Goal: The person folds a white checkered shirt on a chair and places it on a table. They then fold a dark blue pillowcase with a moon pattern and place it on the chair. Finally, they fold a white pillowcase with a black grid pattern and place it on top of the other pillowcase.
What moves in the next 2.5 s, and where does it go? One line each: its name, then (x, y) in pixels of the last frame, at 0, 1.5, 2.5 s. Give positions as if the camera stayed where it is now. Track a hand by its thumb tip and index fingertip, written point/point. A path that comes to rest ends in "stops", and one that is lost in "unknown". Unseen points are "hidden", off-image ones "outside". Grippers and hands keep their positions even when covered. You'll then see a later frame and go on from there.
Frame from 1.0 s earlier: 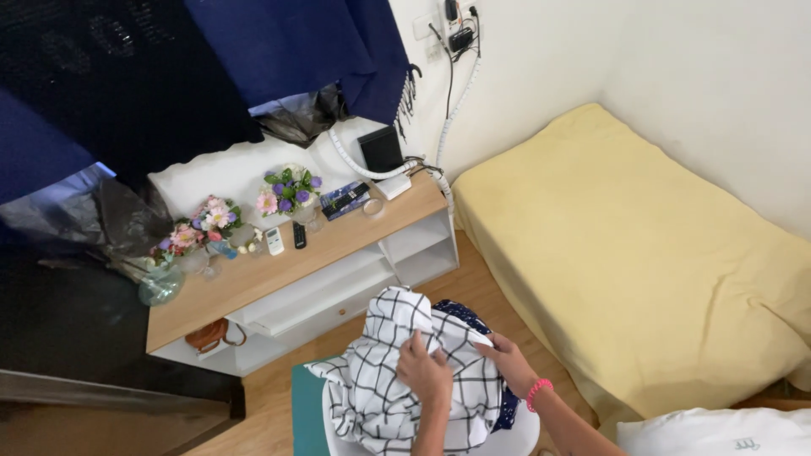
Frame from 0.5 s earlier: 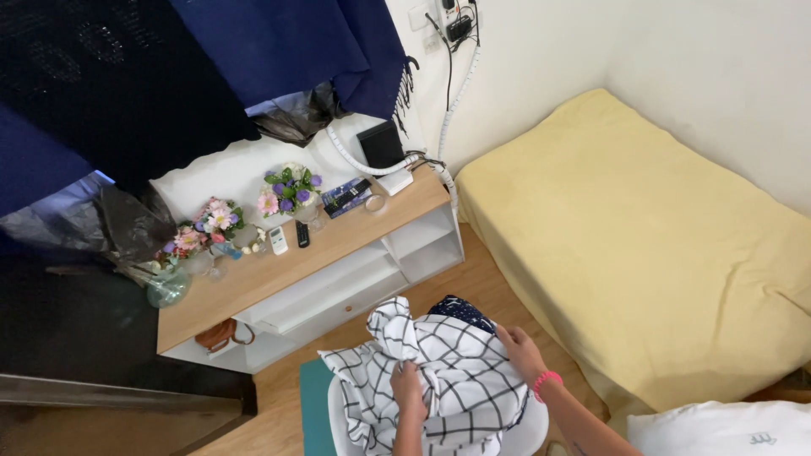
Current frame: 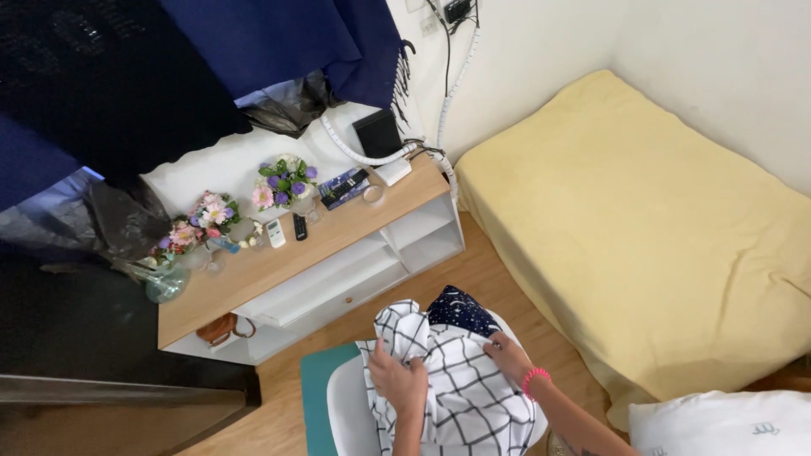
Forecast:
white cloth with black grid pattern: (454, 390) (463, 396) (483, 392)
left hand: (415, 357)/(384, 342) (435, 359)/(402, 362) (458, 343)/(455, 351)
right hand: (482, 344)/(487, 343) (525, 356)/(529, 359) (486, 321)/(487, 317)

